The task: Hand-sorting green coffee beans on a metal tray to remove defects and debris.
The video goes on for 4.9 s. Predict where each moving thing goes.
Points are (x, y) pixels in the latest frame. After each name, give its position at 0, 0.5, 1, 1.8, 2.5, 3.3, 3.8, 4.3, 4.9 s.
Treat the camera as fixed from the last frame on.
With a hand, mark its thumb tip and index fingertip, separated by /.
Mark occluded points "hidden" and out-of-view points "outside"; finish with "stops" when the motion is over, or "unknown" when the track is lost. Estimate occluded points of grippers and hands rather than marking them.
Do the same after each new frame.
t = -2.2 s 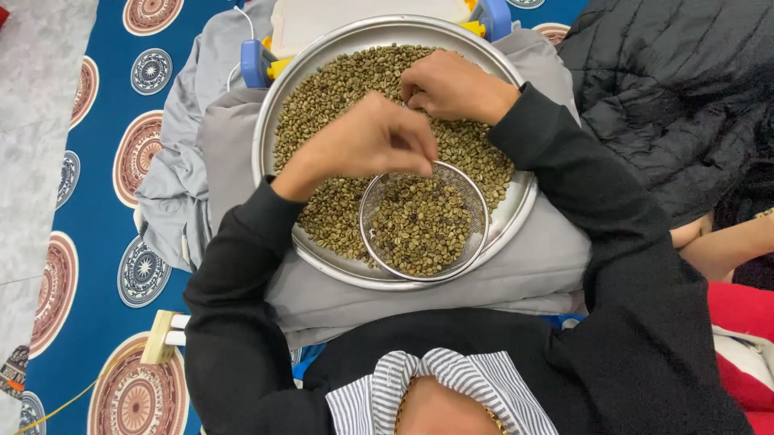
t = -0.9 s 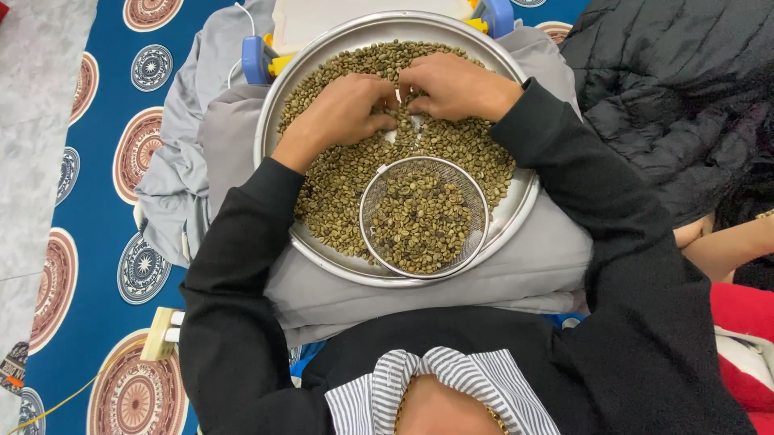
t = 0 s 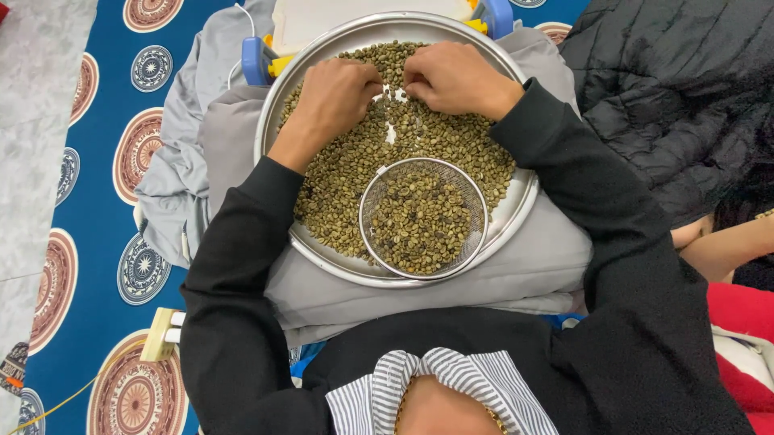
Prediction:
left hand: (377, 83)/(376, 85) (383, 86)/(379, 87) (379, 82)/(372, 82) (415, 179)/(414, 169) (387, 104)/(377, 84) (375, 92)/(376, 78) (375, 88)/(374, 83) stops
right hand: (415, 85)/(416, 84) (424, 178)/(422, 169) (412, 104)/(418, 93) (421, 120)/(405, 107) (409, 101)/(409, 86) (420, 90)/(412, 84) (413, 82)/(401, 72) stops

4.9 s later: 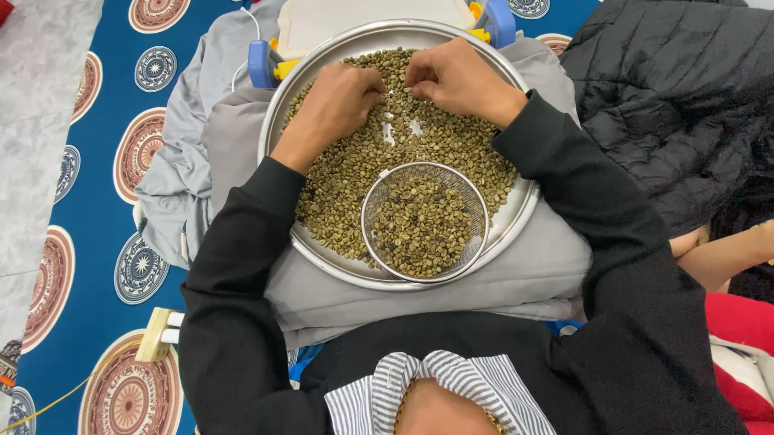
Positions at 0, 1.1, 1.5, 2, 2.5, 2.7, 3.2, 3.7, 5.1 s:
left hand: (376, 94)/(382, 91) (376, 92)/(373, 92) (402, 117)/(406, 117) (383, 105)/(359, 94) (388, 102)/(381, 102) (389, 94)/(382, 94) stops
right hand: (419, 91)/(411, 84) (428, 200)/(401, 197) (413, 72)/(420, 76) (428, 157)/(413, 91) (418, 107)/(416, 105) (420, 105)/(415, 103) (418, 103)/(413, 99) (426, 188)/(415, 190) (408, 152)/(392, 152)

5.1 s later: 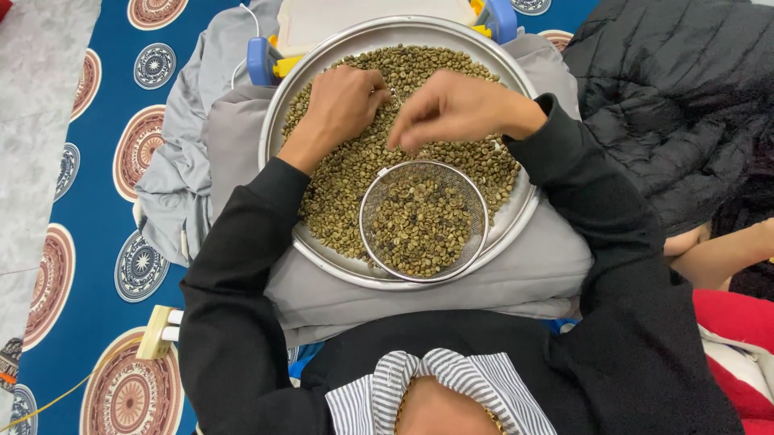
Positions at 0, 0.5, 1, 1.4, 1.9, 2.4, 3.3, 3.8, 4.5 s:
left hand: (385, 91)/(377, 93) (403, 144)/(396, 101) (383, 93)/(386, 93) (377, 89)/(376, 82) (373, 81)/(375, 80) (374, 87)/(369, 88) (395, 114)/(387, 111) (382, 80)/(373, 82) (410, 143)/(393, 112)
right hand: (407, 149)/(391, 149) (420, 149)/(409, 101) (418, 97)/(420, 92) (417, 91)/(418, 85) (419, 89)/(416, 84) (409, 95)/(412, 89) (421, 118)/(421, 108) (420, 90)/(426, 85) (416, 128)/(419, 119)

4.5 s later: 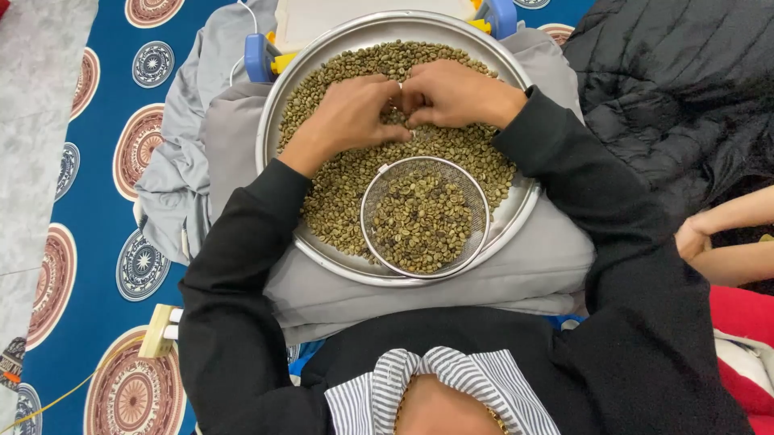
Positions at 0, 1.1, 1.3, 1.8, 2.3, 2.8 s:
left hand: (409, 139)/(392, 108) (418, 187)/(428, 181) (411, 120)/(409, 125) (403, 119)/(393, 106) (382, 86)/(376, 86) (413, 135)/(416, 135)
right hand: (414, 124)/(417, 115) (421, 78)/(422, 75) (423, 133)/(426, 88) (423, 99)/(423, 90) (421, 94)/(426, 88) (430, 79)/(425, 77)

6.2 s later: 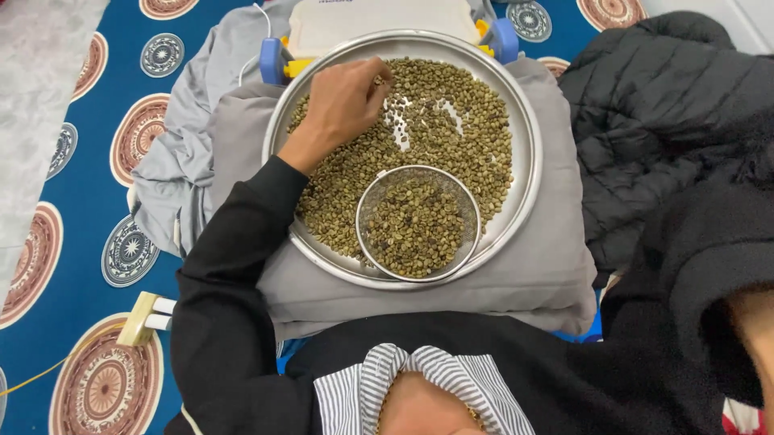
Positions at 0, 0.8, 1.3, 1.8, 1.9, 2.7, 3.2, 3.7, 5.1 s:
left hand: (384, 80)/(384, 79) (397, 122)/(384, 104) (394, 112)/(392, 110) (387, 103)/(389, 108) (387, 100)/(391, 106) (419, 166)/(431, 163) (391, 101)/(396, 103) (402, 124)/(400, 115) (399, 93)/(394, 90)

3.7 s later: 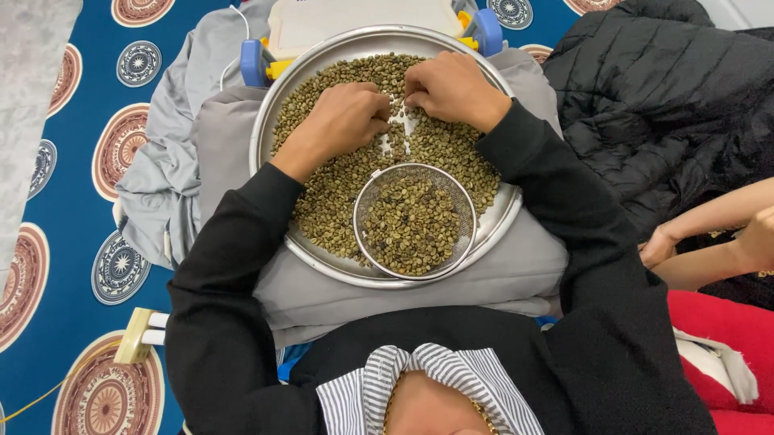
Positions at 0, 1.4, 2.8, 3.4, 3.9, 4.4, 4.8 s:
left hand: (382, 127)/(380, 118) (377, 96)/(371, 93) (378, 105)/(386, 105) (384, 123)/(382, 115) (351, 174)/(361, 106) (389, 141)/(393, 89) (379, 106)/(390, 90)
right hand: (413, 99)/(416, 95) (414, 100)/(414, 95) (411, 102)/(415, 94) (409, 139)/(402, 138) (475, 177)/(457, 102) (413, 125)/(410, 92) (434, 87)/(414, 77)

